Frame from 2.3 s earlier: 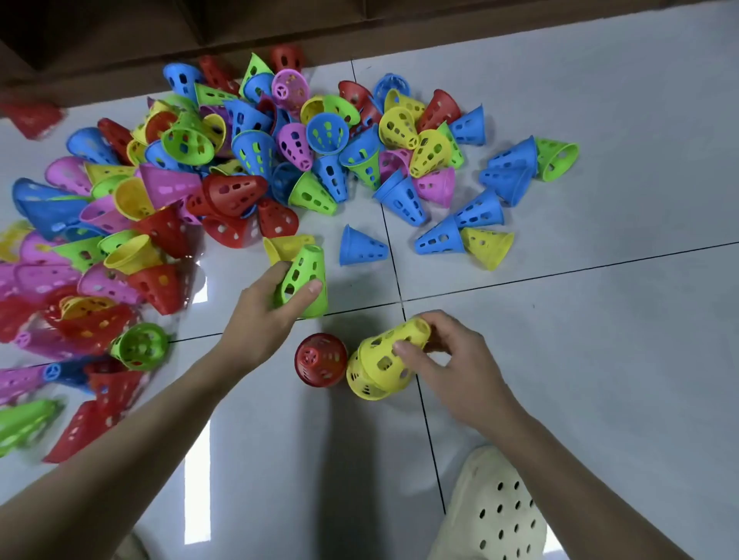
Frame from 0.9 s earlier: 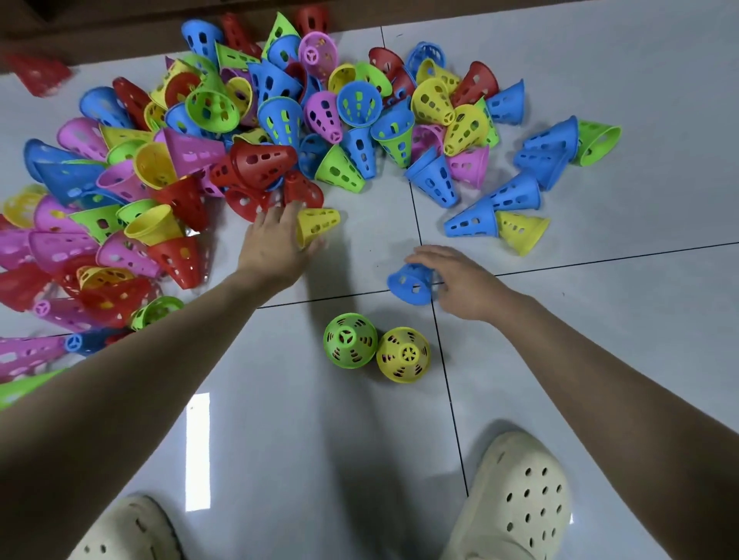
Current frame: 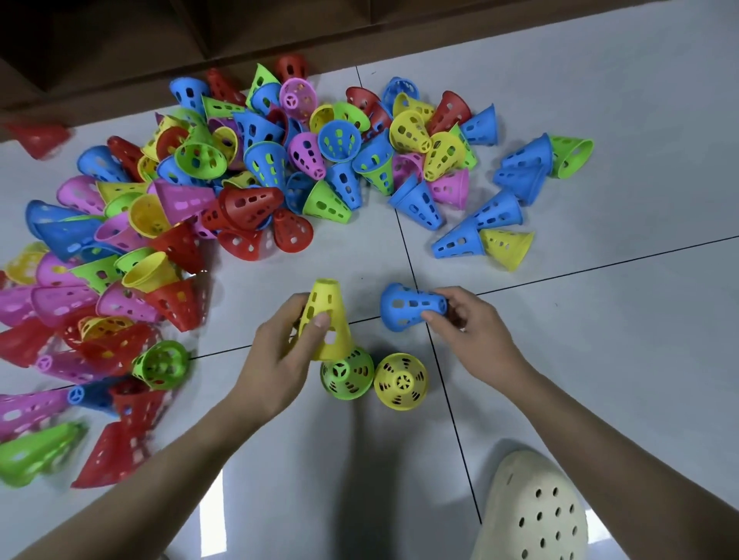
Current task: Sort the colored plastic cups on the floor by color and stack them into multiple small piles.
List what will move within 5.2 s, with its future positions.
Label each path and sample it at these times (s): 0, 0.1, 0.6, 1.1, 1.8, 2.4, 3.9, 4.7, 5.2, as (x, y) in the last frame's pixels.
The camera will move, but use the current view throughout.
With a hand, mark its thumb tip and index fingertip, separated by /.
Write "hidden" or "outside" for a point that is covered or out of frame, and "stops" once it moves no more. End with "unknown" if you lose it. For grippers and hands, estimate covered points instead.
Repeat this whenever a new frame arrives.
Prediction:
yellow perforated cup: (327, 319) (340, 341) (347, 375) (350, 371) (348, 376) (348, 376) hidden hidden hidden
blue perforated cup: (410, 306) (417, 300) (419, 330) (400, 381) (403, 381) (403, 381) hidden hidden hidden
blue perforated cup: (458, 240) (458, 240) (458, 240) (458, 240) (458, 240) (468, 258) (356, 376) (346, 369) (346, 369)
yellow perforated cup: (507, 247) (507, 247) (507, 247) (507, 247) (507, 247) (506, 247) (409, 377) (404, 383) (404, 383)
left hand: (325, 314)/(331, 320) (341, 341)/(342, 332) (355, 397)/(349, 347) (360, 402)/(352, 341) (404, 272)/(415, 232) (465, 272)/(469, 225) (358, 393)/(351, 350) (261, 241)/(247, 198) (267, 224)/(251, 185)
right hand: (426, 314)/(428, 300) (433, 309)/(436, 295) (441, 325)/(443, 311) (397, 395)/(397, 368) (506, 288)/(526, 263) (500, 257)/(515, 233) (400, 404)/(403, 357) (418, 268)/(419, 241) (407, 255)/(409, 242)

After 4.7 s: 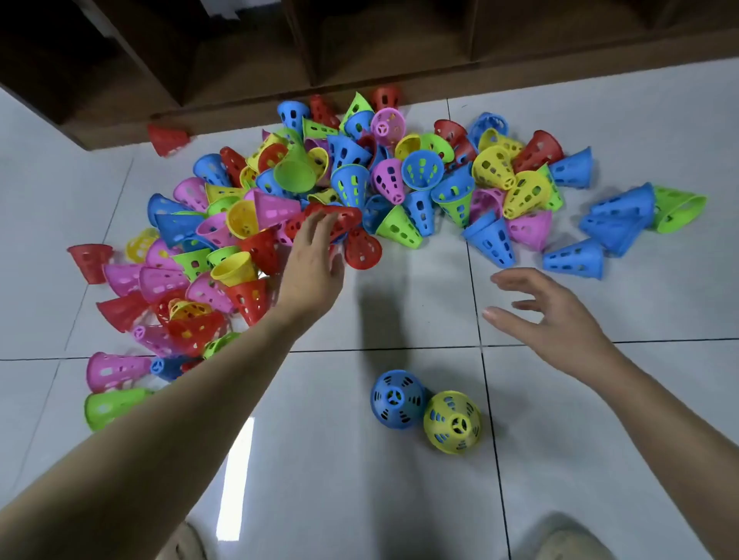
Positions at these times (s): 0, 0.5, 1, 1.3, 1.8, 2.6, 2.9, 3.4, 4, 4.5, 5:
red perforated cup: (335, 218) (343, 224) (420, 343) (415, 382) (401, 397) (411, 389) (411, 389) (411, 389) (411, 389) (411, 389) hidden
blue perforated cup: (575, 260) (575, 260) (575, 260) (575, 260) (581, 269) (590, 293) (589, 304) (558, 308) (470, 419) (461, 430) (459, 424)
blue perforated cup: (491, 239) (491, 239) (491, 239) (491, 239) (491, 239) (491, 239) (491, 239) (476, 258) (416, 298) (381, 310) (399, 395)
blue perforated cup: hidden hidden hidden hidden hidden hidden hidden hidden hidden (366, 354) (303, 398)
left hand: (335, 257)/(330, 217) (342, 241)/(334, 204) (436, 374)/(420, 312) (433, 410)/(417, 361) (418, 422)/(397, 363) (423, 284)/(424, 297) (465, 262)/(479, 231) (454, 264)/(466, 231) (420, 317)/(399, 296) (396, 334)/(378, 310) (410, 414)/(388, 381)
right hand: (490, 312)/(492, 282) (476, 294)/(479, 280) (526, 294)/(529, 266) (551, 300)/(567, 259) (585, 302)/(583, 258) (585, 308)/(602, 278) (576, 310)/(585, 312) (575, 289)/(574, 305) (486, 429)/(489, 392) (483, 443)/(488, 425) (477, 460)/(481, 438)

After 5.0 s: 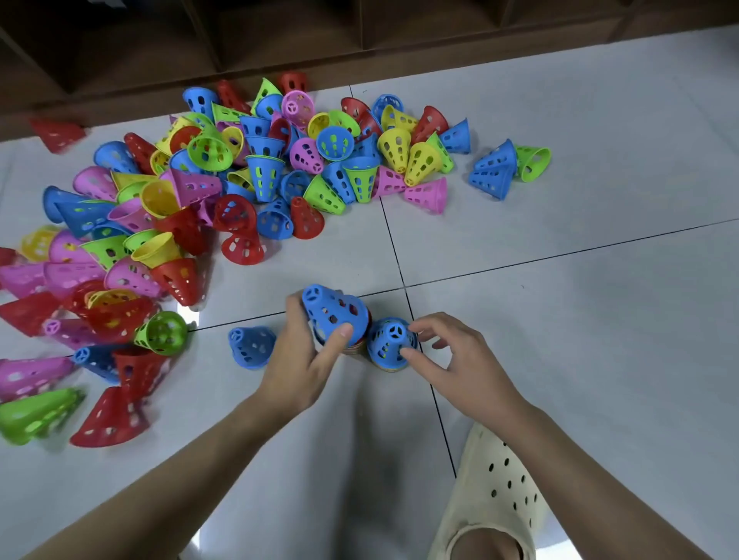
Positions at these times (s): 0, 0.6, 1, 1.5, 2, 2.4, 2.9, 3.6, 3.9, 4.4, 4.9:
blue perforated cup: (252, 346) (252, 346) (254, 343) (342, 310) (348, 319) (348, 322) (348, 322) (348, 322) hidden hidden hidden
red perforated cup: (306, 218) (306, 218) (306, 218) (306, 218) (306, 218) (306, 218) (316, 228) (324, 263) (346, 307) (347, 317) (347, 317)
pink perforated cup: (427, 195) (427, 195) (427, 195) (427, 195) (427, 195) (427, 195) (426, 202) (435, 229) (431, 241) (399, 323) (393, 341)
left hand: (345, 323)/(324, 306) (262, 333)/(226, 316) (258, 343)/(247, 335) (344, 312)/(332, 286) (344, 312)/(343, 295) (300, 224)/(297, 210) (321, 232)/(310, 217) (323, 251)/(313, 253) (351, 305)/(337, 285) (354, 321)/(344, 297) (289, 242)/(285, 240)
right hand: (405, 354)/(407, 337) (396, 334)/(398, 317) (399, 332)/(403, 317) (402, 336)/(409, 318) (419, 302)/(422, 295) (428, 246)/(429, 239) (426, 207)/(436, 176) (421, 228)/(443, 242) (410, 239)/(427, 239) (385, 333)/(390, 298) (387, 359)/(388, 321)

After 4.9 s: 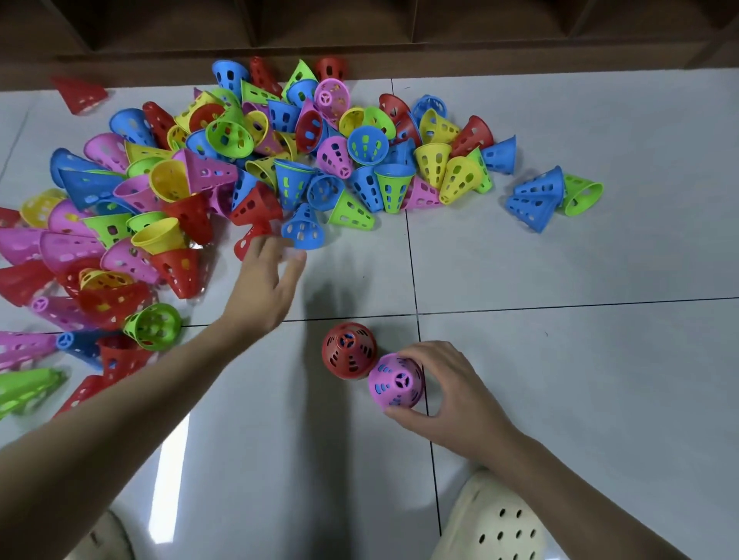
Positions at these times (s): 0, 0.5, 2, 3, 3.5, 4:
blue perforated cup: (303, 227) (318, 235) (331, 321) (324, 334) stops
green perforated cup: (350, 211) (350, 211) (339, 203) (395, 382) (393, 380) (398, 384)
red perforated cup: (251, 240) (251, 240) (251, 240) (265, 266) (305, 265) (356, 352)
left hand: (299, 254)/(295, 248) (327, 211)/(300, 204) (355, 364)/(351, 322) (269, 250)/(253, 272) (296, 270)/(301, 261) (351, 363)/(347, 320)
right hand: (387, 408)/(394, 363) (440, 287)/(430, 285) (333, 216)/(343, 205) (391, 402)/(386, 365) (386, 407)/(388, 364) (442, 345)/(444, 321)

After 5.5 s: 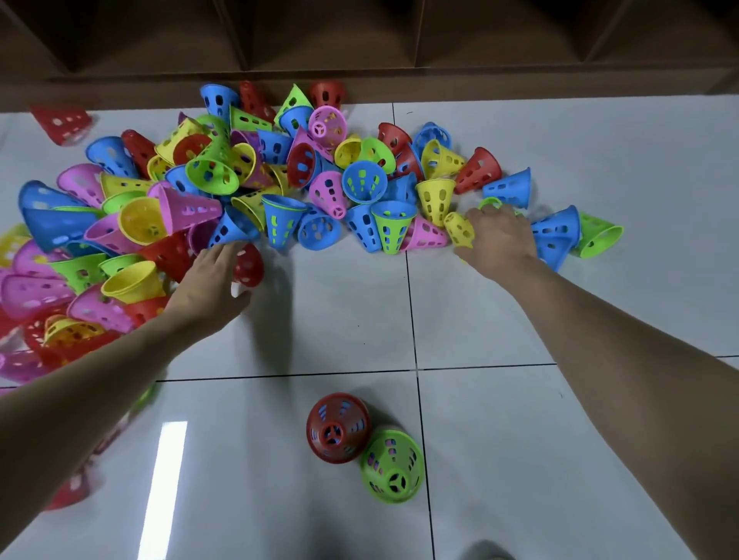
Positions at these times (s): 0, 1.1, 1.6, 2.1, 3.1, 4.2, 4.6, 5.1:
red perforated cup: (247, 266) (299, 374) (337, 428) (338, 428) (338, 428) hidden hidden hidden
yellow perforated cup: (460, 229) (391, 470) (405, 437) (403, 438) (403, 438) (403, 438) hidden hidden
pink perforated cup: (425, 236) (425, 236) (425, 236) (425, 236) (417, 244) (454, 434) (414, 436) (406, 438)
blue perforated cup: (282, 221) (282, 221) (282, 221) (282, 221) (296, 213) (337, 453) stops
left hand: (245, 298)/(240, 246) (306, 391)/(306, 359) (349, 463)/(348, 405) (299, 283)/(291, 269) (298, 229)/(261, 209) (345, 433)/(330, 412) (340, 468)/(338, 409) (303, 376)/(317, 380)
right hand: (459, 245)/(476, 222) (382, 503)/(390, 447) (399, 468)/(407, 413) (437, 340)/(440, 316) (407, 261)/(421, 234) (448, 468)/(454, 426) (416, 473)/(419, 425) (403, 391)/(406, 371)

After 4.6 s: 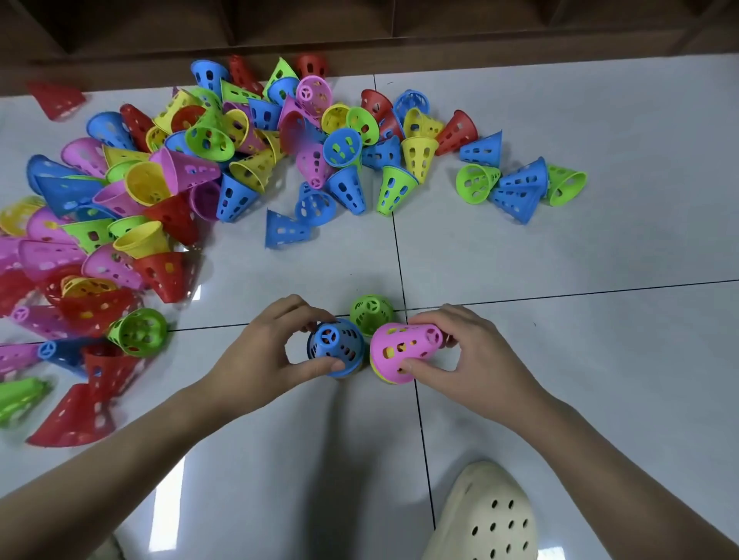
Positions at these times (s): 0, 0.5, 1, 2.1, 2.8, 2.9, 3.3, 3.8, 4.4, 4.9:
green perforated cup: (372, 314) (372, 314) (369, 312) (396, 354) stops
blue perforated cup: (285, 230) (285, 230) (286, 228) (311, 311) (336, 346) (336, 346) (336, 346) (336, 346) (336, 346) hidden
blue perforated cup: (315, 204) (315, 204) (315, 204) (315, 204) (315, 204) (315, 204) (318, 207) (303, 213) (280, 238) (331, 348)
blue perforated cup: (346, 189) (346, 189) (346, 189) (346, 189) (346, 189) (346, 189) (346, 189) (339, 189) (375, 203) (437, 281)
left hand: (339, 364)/(335, 324) (303, 293)/(316, 306) (277, 252)/(277, 206) (321, 318)/(315, 303) (302, 298)/(317, 290) (293, 247)/(302, 250) (321, 175)/(298, 181) (317, 223)/(298, 213) (286, 232)/(280, 226) (349, 361)/(338, 321)
right hand: (404, 367)/(406, 330) (392, 308)/(394, 295) (371, 322)/(360, 298) (391, 367)/(392, 333) (409, 296)/(404, 278) (405, 254)/(406, 242) (367, 207)/(370, 190) (331, 199)/(352, 181) (377, 203)/(377, 210) (432, 283)/(433, 270)

